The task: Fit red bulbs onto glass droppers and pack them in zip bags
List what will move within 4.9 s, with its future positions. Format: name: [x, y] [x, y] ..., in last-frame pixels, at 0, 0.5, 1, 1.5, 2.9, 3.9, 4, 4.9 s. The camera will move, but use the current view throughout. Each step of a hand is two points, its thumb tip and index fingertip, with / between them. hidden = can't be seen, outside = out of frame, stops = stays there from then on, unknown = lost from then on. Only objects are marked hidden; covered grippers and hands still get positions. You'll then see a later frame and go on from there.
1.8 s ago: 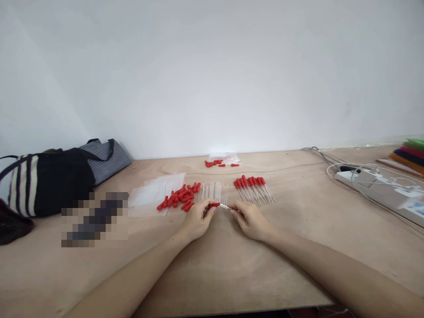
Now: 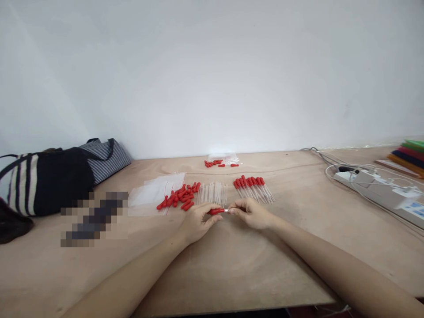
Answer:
red rubber bulb: [217, 211] [218, 210] [231, 184] hidden [233, 184] stops
glass dropper tube: [228, 210] [229, 211] hidden hidden [238, 195] stops
left hand: [222, 217]/[222, 211] [220, 215]/[219, 208] [191, 206]/[186, 204] [189, 205]/[185, 204] [213, 203]/[212, 206] [219, 214]/[222, 217] [219, 214]/[222, 218] [220, 213]/[220, 207]
right hand: [231, 212]/[230, 218] [235, 212]/[232, 216] [237, 193]/[235, 188] [224, 192]/[227, 192] [234, 212]/[229, 213] [236, 214]/[226, 215] [236, 215]/[226, 216] [232, 210]/[228, 212]

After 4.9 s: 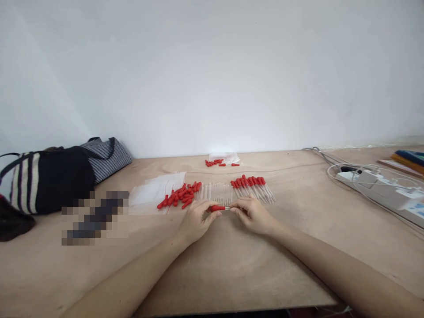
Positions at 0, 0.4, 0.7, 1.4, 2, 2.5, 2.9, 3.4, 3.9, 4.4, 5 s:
red rubber bulb: [217, 208] [216, 211] [226, 195] [229, 184] stops
glass dropper tube: [229, 208] [228, 209] [236, 198] hidden hidden hidden hidden [237, 195] stops
red rubber bulb: hidden hidden hidden hidden hidden [196, 201] [208, 206] [212, 206] [211, 207] [212, 211] [215, 211]
glass dropper tube: hidden hidden hidden hidden hidden [235, 196] [232, 202] [225, 207] [224, 209] stops
left hand: [221, 213]/[220, 207] [222, 213]/[221, 212] [213, 209]/[212, 200] [189, 206]/[187, 204] [187, 205]/[186, 206] [195, 203]/[196, 202] [213, 209]/[211, 205] [216, 209]/[210, 205] [218, 208]/[217, 207] [221, 214]/[219, 211] [221, 215]/[224, 207]
right hand: [233, 210]/[229, 212] [232, 211]/[230, 217] [239, 200]/[237, 204] [234, 192]/[234, 189] [232, 197]/[233, 194] [237, 198]/[242, 206] [238, 210]/[233, 209] [234, 213]/[233, 216] [231, 213]/[226, 215] [239, 211]/[225, 209] [230, 210]/[230, 218]

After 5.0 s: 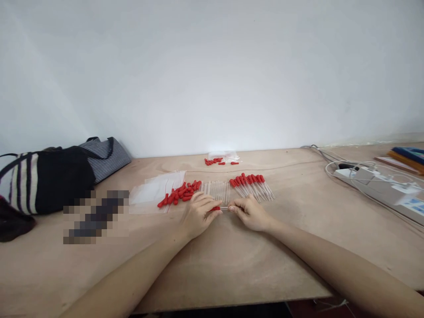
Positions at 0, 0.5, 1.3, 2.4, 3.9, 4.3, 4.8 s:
red rubber bulb: [215, 208] [217, 210] [215, 210] [226, 179] [224, 182] stops
glass dropper tube: [225, 208] [225, 209] [225, 210] hidden [229, 192] stops
left hand: [222, 213]/[224, 205] [220, 210]/[222, 209] [220, 212]/[220, 210] [192, 200]/[190, 197] [182, 189]/[181, 187] [199, 186]/[196, 179] [198, 182]/[197, 181]
right hand: [230, 208]/[231, 215] [232, 210]/[230, 212] [230, 210]/[229, 211] [231, 186]/[231, 188] [240, 199]/[241, 202] [242, 205]/[233, 204] [241, 209]/[237, 209]

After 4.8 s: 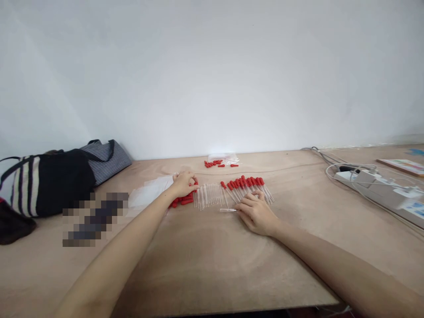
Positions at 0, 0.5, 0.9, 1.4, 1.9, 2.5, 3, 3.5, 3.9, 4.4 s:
red rubber bulb: [195, 181] [211, 215] [210, 211] [211, 211] [210, 213] [215, 215] [216, 213] [216, 215] [215, 206] [230, 183]
left hand: [197, 185]/[196, 184] [211, 219]/[213, 213] [207, 213]/[215, 212] [212, 214]/[214, 214] [214, 214]/[215, 215] [218, 215]/[218, 219] [219, 213]/[218, 215] [220, 215]/[219, 217] [218, 212]/[218, 206] [192, 200]/[192, 193]
right hand: [240, 213]/[236, 213] [236, 216]/[234, 217] [237, 215]/[233, 218] [232, 213]/[231, 215] [233, 214]/[224, 215] [231, 214]/[226, 218] [228, 214]/[227, 216] [228, 212]/[228, 218] [230, 209]/[228, 212] [234, 190]/[235, 186]

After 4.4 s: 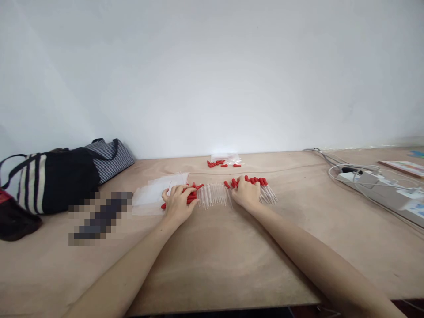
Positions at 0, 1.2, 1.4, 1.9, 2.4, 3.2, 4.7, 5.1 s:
red rubber bulb: hidden [199, 185] [200, 184] [221, 202] [221, 200] [220, 202] [221, 199] [232, 184]
left hand: [197, 199]/[196, 192] [200, 187]/[200, 186] [200, 184]/[200, 185] [221, 205]/[223, 202] [222, 203]/[223, 202] [221, 202]/[224, 204] [217, 203]/[217, 194] [193, 199]/[191, 194]
right hand: [238, 189]/[239, 185] [237, 198]/[239, 201] [245, 201]/[238, 200] [243, 203]/[238, 202] [241, 203]/[234, 203] [239, 201]/[233, 204] [237, 201]/[235, 204] [234, 189]/[234, 187]

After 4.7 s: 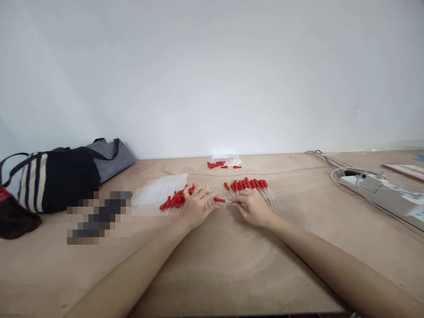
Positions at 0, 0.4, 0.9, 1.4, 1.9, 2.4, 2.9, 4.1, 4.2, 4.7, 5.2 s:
red rubber bulb: [219, 201] [231, 186] hidden hidden hidden hidden hidden hidden hidden hidden hidden
red rubber bulb: hidden hidden hidden [198, 197] [220, 204] [220, 204] [221, 206] [220, 208] [220, 208] [219, 204] [226, 185]
left hand: [216, 204]/[216, 196] [191, 200]/[190, 196] [191, 202]/[188, 202] [196, 197]/[196, 198] [219, 207]/[223, 206] [221, 206]/[223, 206] [223, 207]/[224, 210] [223, 209]/[223, 210] [222, 209]/[222, 210] [218, 207]/[219, 198] [192, 199]/[192, 198]
right hand: [236, 203]/[234, 206] [233, 191]/[233, 189] [226, 192]/[230, 194] [227, 192]/[228, 194] [245, 206]/[238, 206] [241, 209]/[229, 206] [242, 207]/[231, 207] [234, 210]/[231, 213] [235, 208]/[232, 213] [236, 204]/[236, 210] [230, 193]/[229, 195]

